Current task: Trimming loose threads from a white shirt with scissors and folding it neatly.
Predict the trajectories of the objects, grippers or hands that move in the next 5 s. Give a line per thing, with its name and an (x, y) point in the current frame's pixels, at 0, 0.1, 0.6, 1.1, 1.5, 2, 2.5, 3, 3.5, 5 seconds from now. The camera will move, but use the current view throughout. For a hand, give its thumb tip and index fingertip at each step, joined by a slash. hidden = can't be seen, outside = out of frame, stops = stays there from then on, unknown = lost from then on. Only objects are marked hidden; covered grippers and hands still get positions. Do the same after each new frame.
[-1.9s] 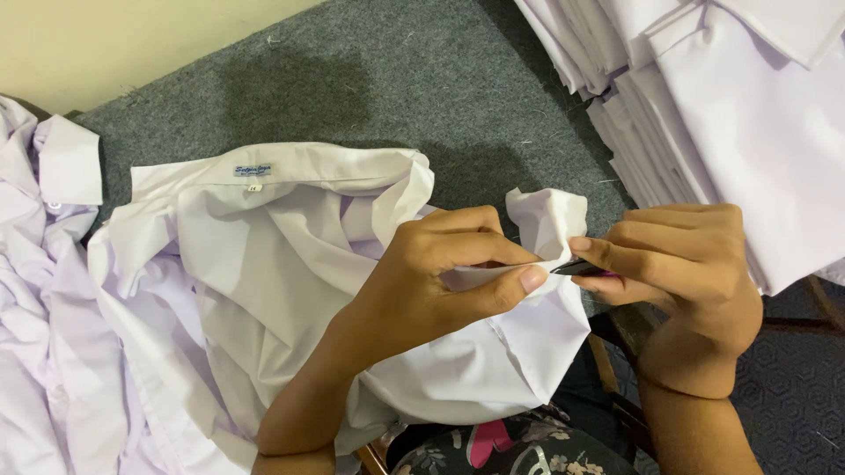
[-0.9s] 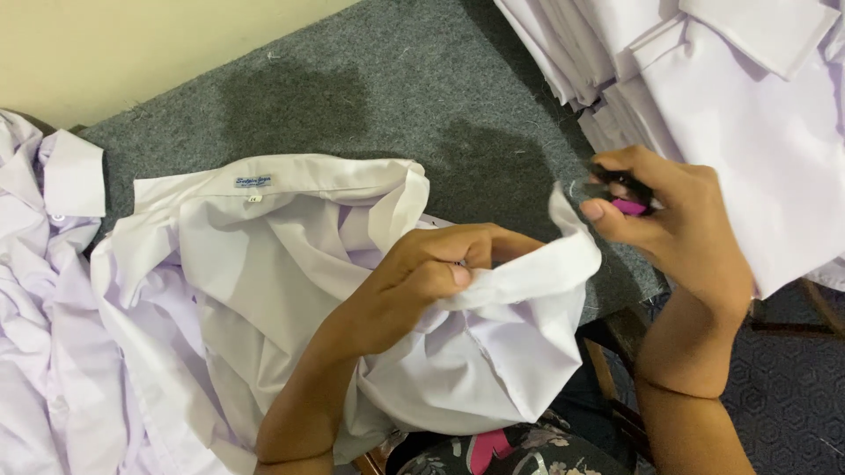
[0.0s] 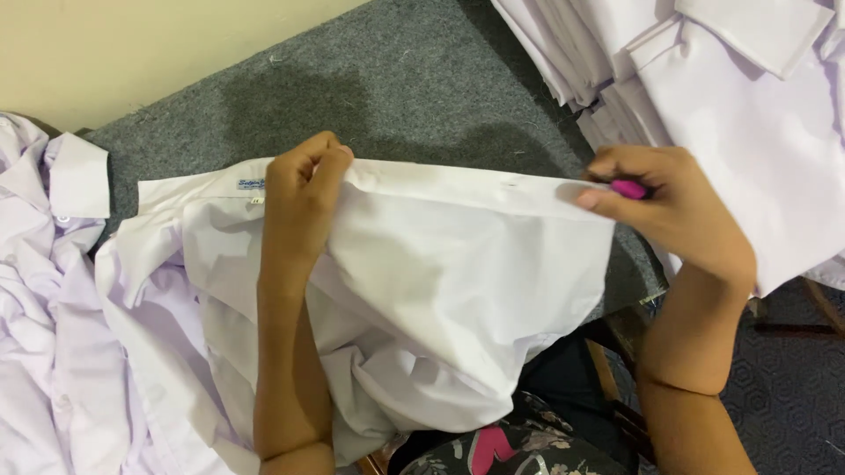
white shirt with blue collar label: (341, 301) (341, 299) (330, 301) (328, 301) (329, 297) stops
black and pink thread snips: (621, 187) (611, 190) (616, 240) (601, 189) (572, 245) (666, 162) (618, 240) (630, 256) (670, 225) (582, 278)
left hand: (343, 155)/(312, 185) (337, 150)/(340, 172) (479, 212)/(495, 187) (464, 193)/(448, 226) (470, 203)/(449, 233) (476, 223)/(449, 247) (494, 267)/(490, 280) (525, 283)/(531, 262) (514, 253)/(510, 246) (518, 263)/(520, 249)
right hand: (577, 199)/(589, 200) (558, 197)/(585, 204) (561, 243)/(578, 239) (560, 170)/(568, 158) (520, 264)/(516, 213) (636, 141)/(648, 161) (545, 249)/(581, 243) (554, 254)/(567, 266) (687, 212)/(629, 242) (563, 265)/(557, 319)

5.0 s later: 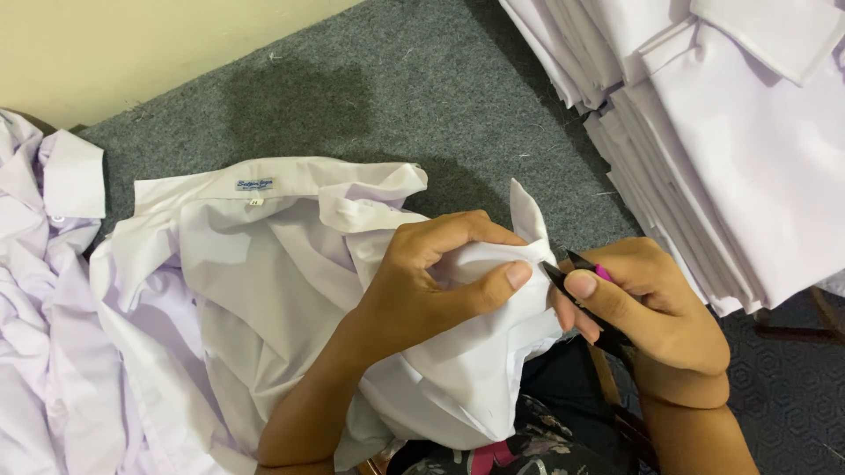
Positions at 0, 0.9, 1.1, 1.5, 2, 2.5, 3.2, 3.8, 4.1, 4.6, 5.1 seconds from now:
black and pink thread snips: (588, 290) (570, 293) (564, 296) (553, 291) (568, 299) (602, 307) (591, 294) (584, 292) (578, 287) (582, 252) (584, 246)
left hand: (522, 274)/(523, 259) (516, 256)/(506, 253) (517, 257)/(508, 254) (510, 260)/(499, 257) (513, 276)/(501, 271) (516, 277)/(515, 261) (525, 284)/(523, 271) (529, 283)/(526, 269) (526, 276)/(523, 263) (486, 226)/(486, 213) (505, 237)/(515, 234)
right hand: (568, 276)/(561, 331) (555, 260)/(535, 325) (553, 273)/(549, 335) (554, 271)/(539, 326) (573, 277)/(561, 331) (597, 247)/(606, 339) (601, 252)/(608, 332) (588, 264)/(603, 333) (584, 259)/(599, 327) (552, 277)/(554, 236) (526, 231)/(538, 208)

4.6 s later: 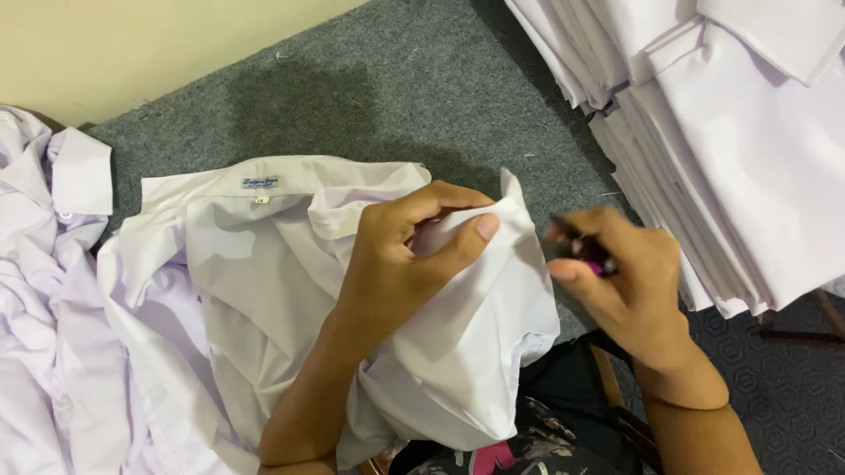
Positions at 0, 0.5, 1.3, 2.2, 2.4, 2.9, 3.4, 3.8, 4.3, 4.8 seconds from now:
black and pink thread snips: (585, 251) (587, 245) (598, 263) (601, 256) (607, 256) (614, 249) (606, 257) (618, 241) (584, 246) (582, 249)
left hand: (489, 224)/(489, 212) (508, 235)/(518, 232) (516, 240)/(510, 239) (522, 256)/(524, 255) (526, 253)/(521, 258) (522, 256)/(525, 248) (519, 253)/(526, 244) (516, 248)/(517, 245) (509, 241)/(513, 237) (517, 243)/(518, 237)
right hand: (555, 276)/(557, 235) (529, 230)/(541, 207) (537, 243)/(558, 229) (543, 256)/(543, 249) (547, 252)/(556, 254) (561, 240)/(569, 239) (544, 254)/(548, 246) (591, 270)/(578, 215) (577, 271)/(549, 241) (558, 267)/(552, 241)

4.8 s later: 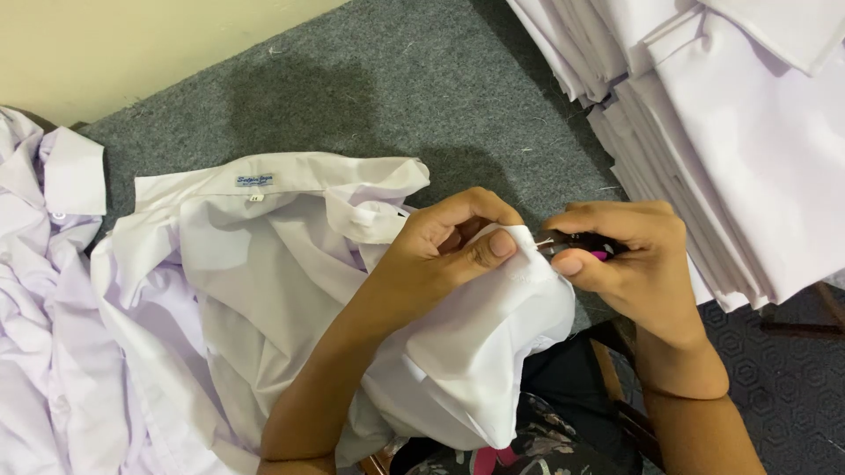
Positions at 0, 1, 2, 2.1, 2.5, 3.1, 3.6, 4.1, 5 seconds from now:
white shirt with blue collar label: (325, 300) (326, 299) (327, 299) (328, 299) (330, 298) (330, 300) (331, 300) (358, 300) (359, 295)
black and pink thread snips: (581, 245) (585, 247) (613, 233) (609, 217) (601, 237) (598, 197) (626, 197) (675, 169) (672, 146)
left hand: (515, 240)/(516, 234) (520, 245)/(524, 239) (519, 248)/(524, 246) (519, 248)/(525, 248) (524, 243)/(533, 245) (520, 248)/(530, 237) (480, 199)/(490, 233) (400, 149)/(400, 179) (372, 138)/(378, 164)
right hand: (557, 264)/(550, 237) (553, 260)/(547, 250) (577, 246)/(572, 233) (586, 223)/(568, 212) (530, 248)/(562, 263) (538, 206)/(537, 192) (575, 215)/(575, 205) (615, 191)/(614, 197) (627, 157)/(606, 169)

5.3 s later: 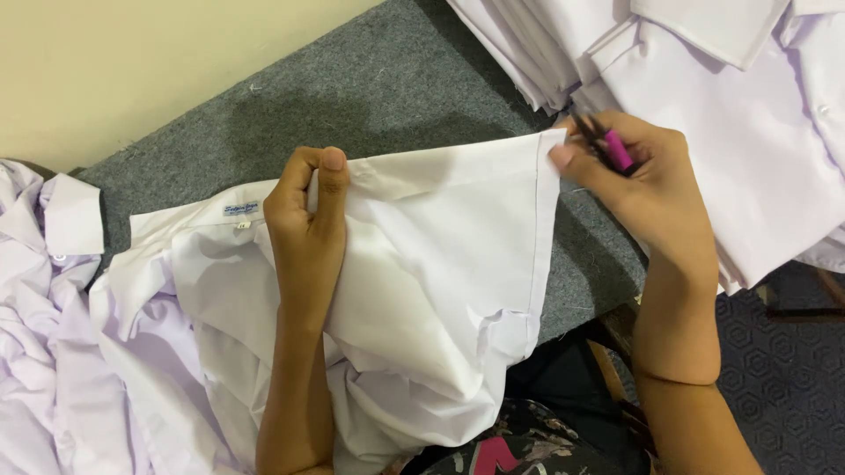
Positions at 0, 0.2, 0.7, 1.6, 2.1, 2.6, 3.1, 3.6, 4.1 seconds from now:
black and pink thread snips: (605, 144) (616, 123) (580, 139) (670, 105) (586, 219) (610, 210) (600, 264) (633, 249) (624, 220)
left hand: (333, 154)/(343, 185) (323, 148)/(330, 188) (319, 148)/(330, 185) (482, 291)/(498, 272) (417, 258)/(456, 245) (429, 262)/(455, 244) (472, 327)/(457, 289) (445, 263)/(446, 247) (414, 214)/(430, 207)
right hand: (554, 152)/(556, 149) (574, 120)/(554, 114) (527, 175)/(543, 146) (614, 99)/(652, 100) (558, 229)/(570, 221) (578, 214)/(597, 200) (566, 295)/(585, 273) (581, 269)/(608, 252) (582, 219)/(618, 224)

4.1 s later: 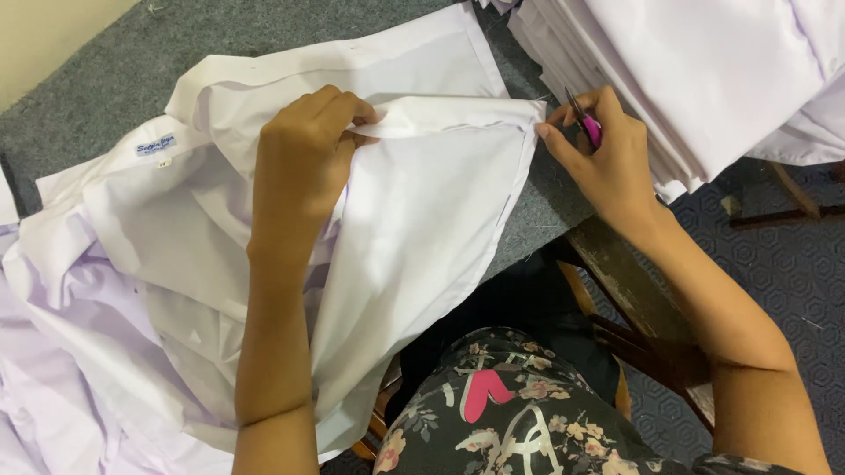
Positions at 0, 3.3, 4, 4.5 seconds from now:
white shirt with blue collar label: (284, 244) (303, 238) (292, 238) (294, 254)
black and pink thread snips: (585, 123) (558, 221) (527, 139) (587, 259)
left hand: (355, 136)/(370, 124) (371, 41)/(330, 12) (222, 44)/(216, 48) (313, 122)/(313, 94)
right hand: (542, 127)/(578, 127) (533, 249)/(505, 213) (504, 161)/(528, 139) (567, 285)/(548, 276)

